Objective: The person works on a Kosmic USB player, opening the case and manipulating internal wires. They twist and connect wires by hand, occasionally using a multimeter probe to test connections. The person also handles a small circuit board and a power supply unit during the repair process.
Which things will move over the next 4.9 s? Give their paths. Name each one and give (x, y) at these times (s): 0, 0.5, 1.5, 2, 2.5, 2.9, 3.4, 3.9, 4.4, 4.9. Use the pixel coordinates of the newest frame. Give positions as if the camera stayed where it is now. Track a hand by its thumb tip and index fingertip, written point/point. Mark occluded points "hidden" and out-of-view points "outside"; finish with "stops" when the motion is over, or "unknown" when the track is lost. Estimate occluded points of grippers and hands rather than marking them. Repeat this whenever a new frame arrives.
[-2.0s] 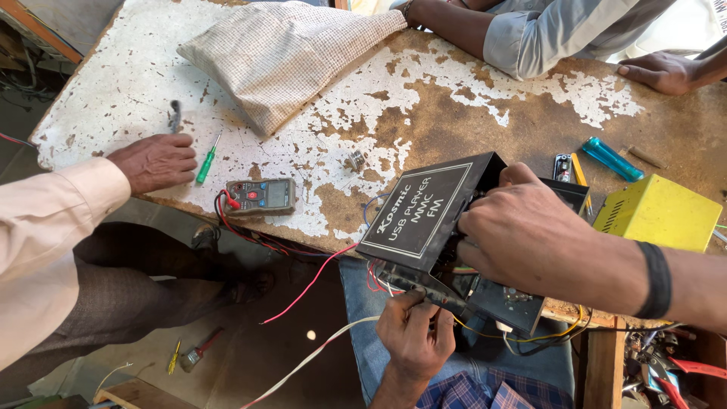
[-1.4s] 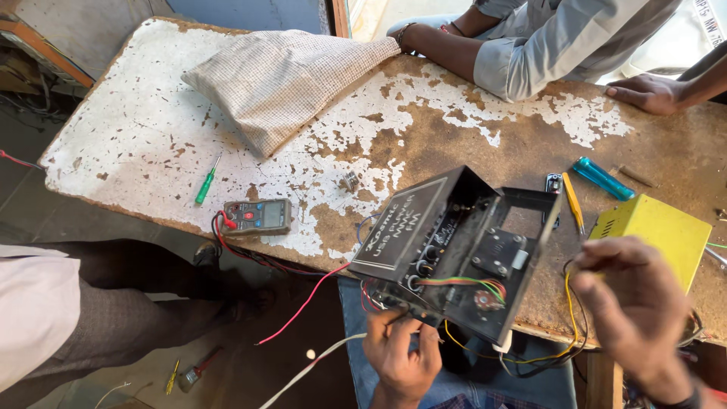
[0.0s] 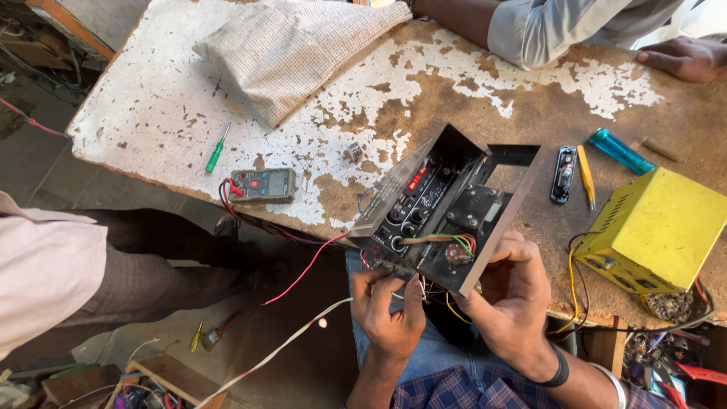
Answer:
black Kosmic USB player: (445, 209) (447, 210) (476, 202) (462, 209) stops
long twisted white and red cable: (273, 354) (222, 387) outside outside outside outside outside outside outside outside
thick pink-red wire: (307, 269) (307, 269) (307, 269) (307, 269) (307, 269) (307, 269) (307, 269) (307, 269) (335, 280) (334, 271)
short grey-white wire: hidden hidden (409, 282) (410, 304) (397, 308) (405, 301) (416, 291) (404, 277) (404, 277) hidden
left hand: (417, 276)/(403, 277) (416, 279)/(404, 276) (421, 310)/(416, 309) (405, 334)/(402, 330) (394, 358)/(394, 365) (363, 363)/(374, 361) (322, 390)/(332, 394) (308, 365)/(318, 360) (326, 348)/(330, 337) (333, 346)/(335, 346)
right hand: (461, 284)/(486, 255) (475, 282)/(479, 252) (552, 228)/(539, 190) (510, 314)/(504, 276) (402, 345)/(408, 342) (409, 336)/(408, 328) (413, 323)/(417, 313) (404, 400)/(363, 363) (333, 345)/(330, 337) (340, 352)/(320, 335)

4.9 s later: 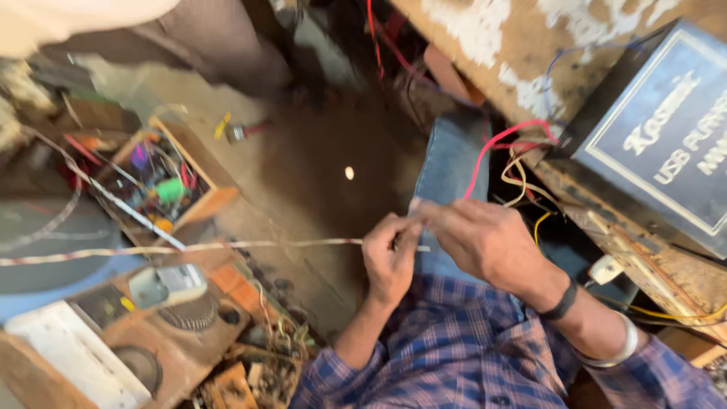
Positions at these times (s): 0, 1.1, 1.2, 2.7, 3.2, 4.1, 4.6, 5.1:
long twisted white and red cable: (204, 247) (214, 233) (214, 234) (203, 249) (183, 243) (212, 241) (285, 233) (299, 241)
thick pink-red wire: (491, 142) (476, 145) (474, 149) (471, 139) (460, 129) (464, 128) (468, 125) (461, 135)
thin red wire: (517, 145) (517, 145) (517, 145) (491, 166) (472, 183) (493, 189) (532, 197) (527, 200)
left hand: (417, 224)/(415, 223) (448, 239)/(455, 227) (449, 236)/(456, 225) (382, 187)/(390, 188) (379, 173)/(387, 169) (392, 187)/(394, 180) (404, 188)/(405, 182) (407, 193)/(408, 189)
right hand: (434, 234)/(421, 207) (475, 247)/(472, 237) (478, 252)/(478, 227) (441, 198)/(442, 182) (429, 244)/(423, 237) (430, 228)/(439, 223) (437, 228)/(448, 225) (436, 232)/(446, 227)

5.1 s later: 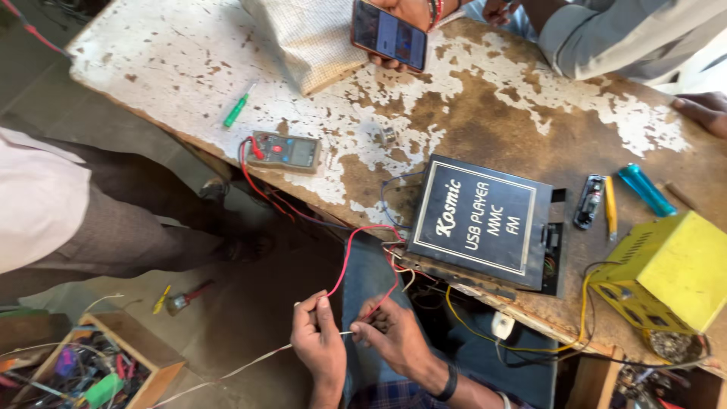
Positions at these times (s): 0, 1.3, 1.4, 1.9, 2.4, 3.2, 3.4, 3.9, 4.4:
long twisted white and red cable: (233, 374) (234, 373) (235, 376) outside (223, 407) outside (140, 408) outside outside
thick pink-red wire: (349, 244) (361, 256) (356, 257) (353, 265) (356, 268) (345, 252) stops
thin red wire: (393, 284) (389, 290) (389, 290) (375, 279) (375, 285) (365, 274) stops
left hand: (323, 300)/(325, 296) (352, 325)/(360, 312) (357, 333)/(373, 312) (369, 325)/(379, 326) (381, 340)/(376, 339) (370, 328)/(366, 327) (371, 330)/(369, 329) (377, 337)/(375, 332) (378, 336)/(378, 334)
right hand: (355, 327)/(362, 320) (364, 351)/(369, 342) (366, 350)/(373, 346) (376, 338)/(391, 330) (384, 334)/(393, 325) (387, 328)/(386, 335) (383, 337)/(386, 317) (389, 322)/(395, 341) (385, 339)/(392, 337)

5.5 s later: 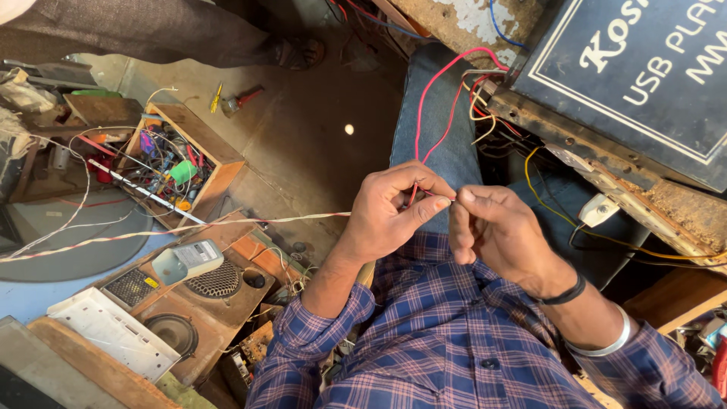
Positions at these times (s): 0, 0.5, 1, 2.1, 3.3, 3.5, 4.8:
black Kosmic USB player: (638, 77) (638, 77) (638, 77) (655, 65) (659, 88) stops
long twisted white and red cable: (182, 229) (184, 232) (181, 233) (337, 229) (333, 236) (339, 234) (343, 233)
thick pink-red wire: (427, 87) (427, 87) (430, 87) (432, 87) (423, 103) stops
thin red wire: (450, 123) (449, 127) (452, 124) (460, 136) stops
left hand: (444, 201)/(446, 194) (445, 206)/(447, 199) (445, 203)/(447, 198) (453, 196)/(453, 192) (461, 203)/(458, 201) stops
right hand: (473, 194)/(453, 215) (455, 206)/(469, 197) (451, 211)/(470, 197) outside (695, 218)/outside (692, 217)/outside (713, 214)/outside

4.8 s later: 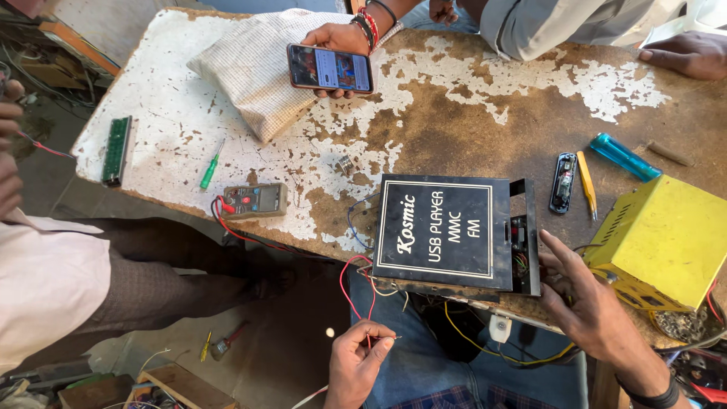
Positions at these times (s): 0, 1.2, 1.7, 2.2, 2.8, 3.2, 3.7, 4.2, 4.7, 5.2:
long twisted white and red cable: (309, 398) outside outside outside outside outside outside outside stops
thin red wire: (374, 295) (374, 302) (374, 302) (378, 302) (385, 304) stops
left hand: (391, 340)/(393, 338) (393, 343)/(394, 343) (395, 342)/(396, 341) (402, 348)/(402, 345) (417, 356)/(415, 353) stops
right hand: (545, 293)/(550, 234) (548, 303)/(557, 237) (539, 305)/(552, 238) (470, 368)/(466, 338) (428, 362)/(428, 350) (427, 362)/(429, 352) (426, 362)/(427, 353) (428, 364)/(428, 351) (425, 357)/(429, 353) (426, 353)/(428, 350)

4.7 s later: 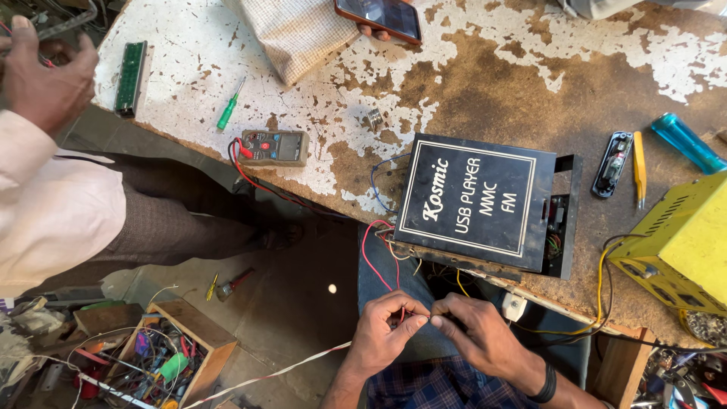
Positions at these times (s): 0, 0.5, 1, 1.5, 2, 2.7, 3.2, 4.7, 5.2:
long twisted white and red cable: (270, 375) (271, 377) (268, 378) (264, 377) (253, 380) outside outside (256, 392) (264, 391)

